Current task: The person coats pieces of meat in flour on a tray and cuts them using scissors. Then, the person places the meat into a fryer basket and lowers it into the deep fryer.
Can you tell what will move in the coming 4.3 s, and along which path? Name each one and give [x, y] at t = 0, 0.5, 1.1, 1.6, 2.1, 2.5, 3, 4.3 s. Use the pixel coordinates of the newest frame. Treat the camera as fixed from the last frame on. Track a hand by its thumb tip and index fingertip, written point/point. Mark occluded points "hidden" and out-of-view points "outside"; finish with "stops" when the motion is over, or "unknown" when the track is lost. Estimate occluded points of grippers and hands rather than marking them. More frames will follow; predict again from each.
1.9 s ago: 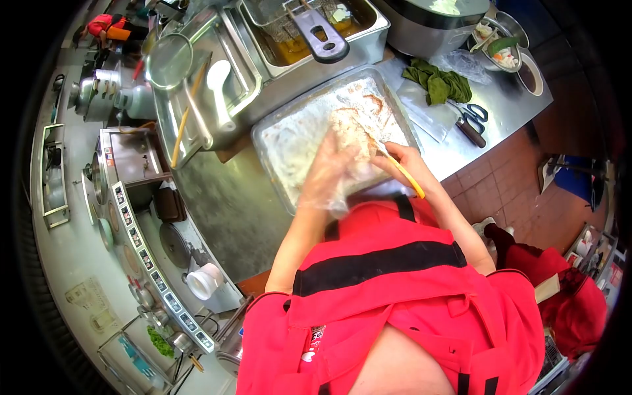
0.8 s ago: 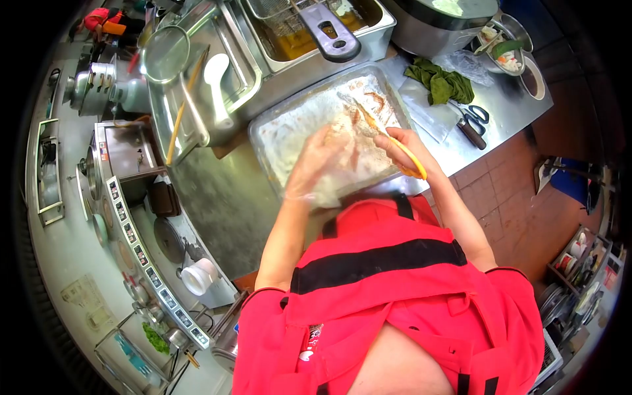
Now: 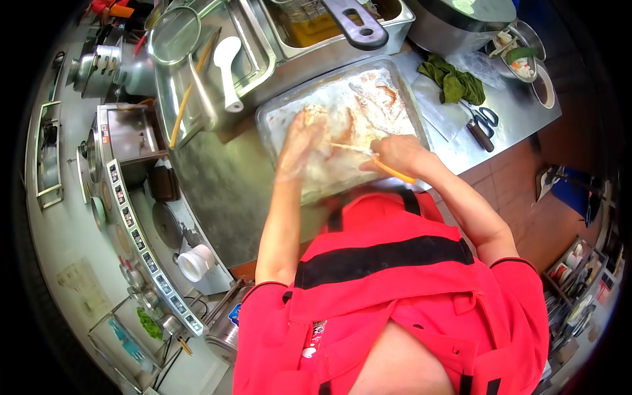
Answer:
yellow-handled scissors: [375, 158] [368, 145] [371, 141] [369, 126] [374, 123] [389, 113] [414, 158] [418, 169]
flour-coated piece of meat: [316, 121] [310, 122] [322, 151] [332, 127] [305, 103] [309, 111] [354, 125] [350, 129]
left hand: [324, 120]/[316, 109] [316, 120]/[309, 108] [324, 155]/[322, 141] [339, 132]/[334, 115] [313, 101]/[296, 94] [317, 111]/[308, 98] [357, 130]/[348, 118] [348, 136]/[337, 116]
right hand: [366, 167]/[385, 156] [362, 154]/[374, 140] [365, 145]/[380, 135] [356, 131]/[372, 122] [360, 128]/[379, 121] [372, 118]/[393, 124] [403, 161]/[411, 169] [408, 175]/[414, 173]

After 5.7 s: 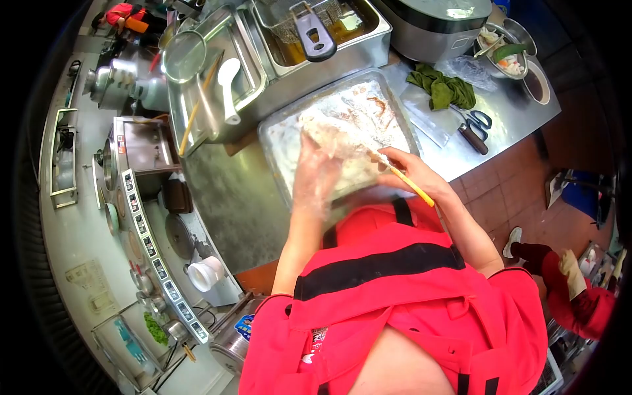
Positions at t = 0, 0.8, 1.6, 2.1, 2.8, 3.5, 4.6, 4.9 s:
yellow-handled scissors: [395, 171] [396, 176] [394, 178] [387, 170] [389, 169] [385, 163] [392, 160] [396, 161]
flour-coated piece of meat: [331, 135] [338, 141] [338, 144] [348, 143] [339, 144] [350, 139] stops
left hand: [333, 145]/[319, 116] [343, 146]/[330, 119] [336, 147]/[327, 124] [356, 153]/[346, 121] [332, 140]/[332, 126] [359, 149]/[358, 125] [353, 137]/[354, 130] [349, 142]/[343, 130]
right hand: [377, 182]/[376, 158] [382, 189]/[384, 165] [379, 187]/[385, 169] [369, 179]/[374, 156] [372, 177]/[378, 155] [366, 170]/[369, 153] [376, 165]/[379, 153] [380, 166]/[386, 151]

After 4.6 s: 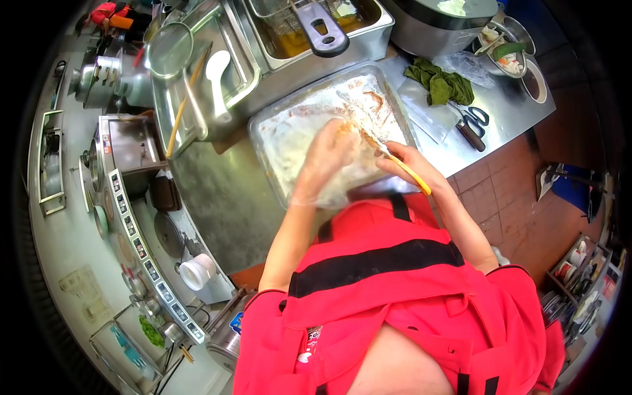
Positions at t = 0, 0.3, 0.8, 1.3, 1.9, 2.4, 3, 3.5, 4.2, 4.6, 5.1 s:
yellow-handled scissors: [393, 159] [396, 160] [405, 147] [415, 159] [409, 165] [409, 168] [382, 176] [388, 173] [390, 176] [385, 175] [387, 171]
flour-coated piece of meat: [352, 136] [347, 134] [342, 139] [349, 137] [329, 139] [324, 143] [321, 142] [328, 144] [329, 146] [341, 150] [342, 147]
left hand: [353, 135]/[354, 127] [349, 140]/[342, 128] [345, 147]/[340, 135] [348, 134]/[348, 136] [333, 148]/[324, 133] [329, 142]/[318, 132] [322, 143]/[310, 121] [338, 150]/[322, 120] [337, 153]/[328, 126] [355, 162]/[342, 125] [355, 158]/[341, 120]
right hand: [377, 165]/[378, 151] [381, 166]/[386, 149] [390, 145]/[403, 156] [404, 152]/[400, 158] [395, 166]/[396, 168] [395, 171]/[398, 173] [366, 191]/[366, 157] [370, 183]/[372, 161] [375, 192]/[377, 167] [369, 189]/[372, 160] [370, 182]/[375, 163]

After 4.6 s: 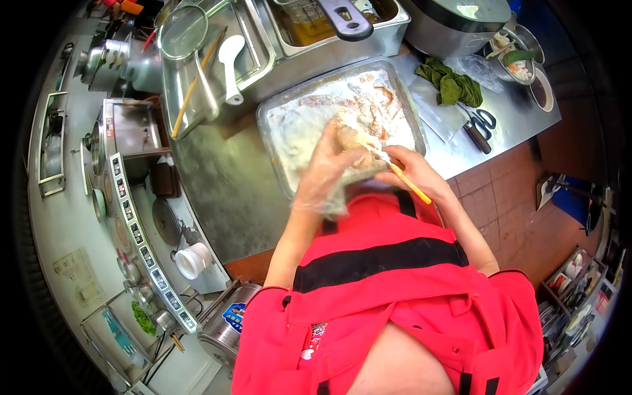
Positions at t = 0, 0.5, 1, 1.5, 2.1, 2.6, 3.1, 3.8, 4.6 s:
yellow-handled scissors: [394, 168] [395, 164] [393, 165] [391, 158] [394, 155] [416, 156] [413, 161] [384, 169] [388, 164]
flour-coated piece of meat: [353, 138] [354, 136] [347, 137] [358, 134] [360, 140] [340, 138] [335, 138] [336, 142] [337, 136]
left hand: [367, 151]/[355, 115] [367, 147]/[354, 109] [348, 136]/[344, 114] [369, 148]/[366, 115] [364, 155]/[363, 133] [343, 143]/[337, 133] [341, 138]/[339, 133] [333, 143]/[330, 125] [341, 140]/[336, 122]
right hand: [378, 180]/[381, 153] [378, 174]/[384, 156] [377, 176]/[381, 154] [372, 167]/[377, 146] [377, 159]/[385, 137] [416, 133]/[396, 153] [400, 154]/[395, 163] [367, 178]/[372, 146] [375, 175]/[384, 156]

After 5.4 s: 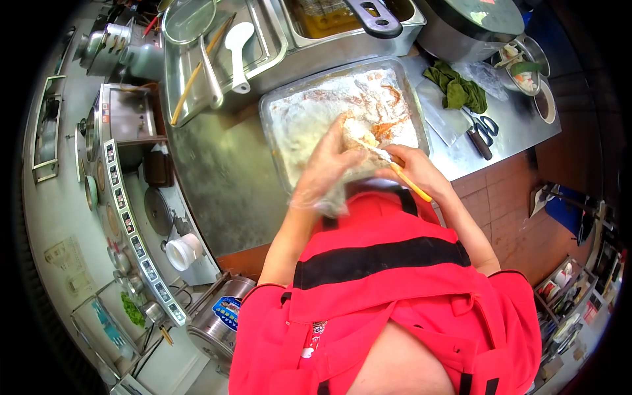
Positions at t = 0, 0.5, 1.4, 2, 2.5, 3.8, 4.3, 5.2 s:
yellow-handled scissors: [394, 167] [392, 165] [390, 165] [390, 160] [396, 162] [399, 155] [410, 171] [418, 186]
flour-coated piece of meat: [358, 134] [345, 139] [348, 132] [357, 137] [344, 138] [349, 146] [339, 152] [330, 146]
left hand: [368, 152]/[355, 114] [346, 136]/[343, 121] [358, 142]/[351, 116] [365, 146]/[361, 121] [344, 141]/[349, 130] [348, 150]/[345, 146] [335, 150]/[337, 140] [350, 173]/[352, 145]
right hand: [377, 174]/[381, 152] [378, 173]/[384, 151] [376, 172]/[380, 157] [376, 165]/[385, 154] [383, 171]/[392, 164] [388, 163]/[400, 146] [401, 175]/[411, 169] [410, 194]/[417, 182]

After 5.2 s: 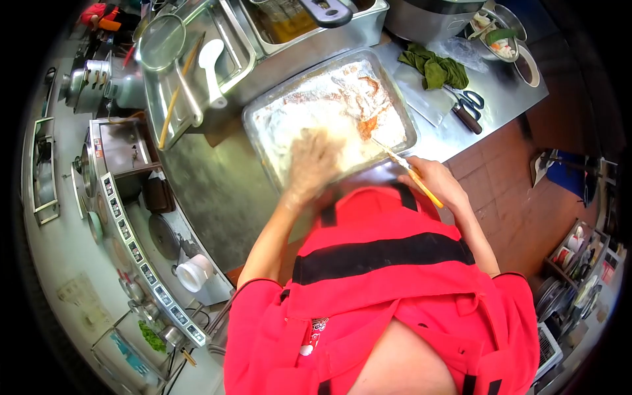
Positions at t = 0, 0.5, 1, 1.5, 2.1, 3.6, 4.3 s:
yellow-handled scissors: [409, 171] [427, 173] [415, 170] [414, 168] [425, 168] [421, 168] [409, 134]
orange strip of meat: [367, 126] [371, 116] [311, 114] [311, 114] [311, 114] [311, 114] hidden
left hand: [340, 169]/[337, 141] [379, 130]/[369, 118] [304, 112]/[303, 114] [350, 133]/[340, 101] [383, 115]/[379, 94] [372, 106]/[364, 88] [330, 138]/[331, 91]
right hand: [402, 180]/[408, 167] [417, 178]/[425, 167] [407, 176]/[413, 163] [405, 172]/[412, 161] [414, 170]/[422, 158] [410, 170]/[415, 160] [406, 143]/[407, 125]

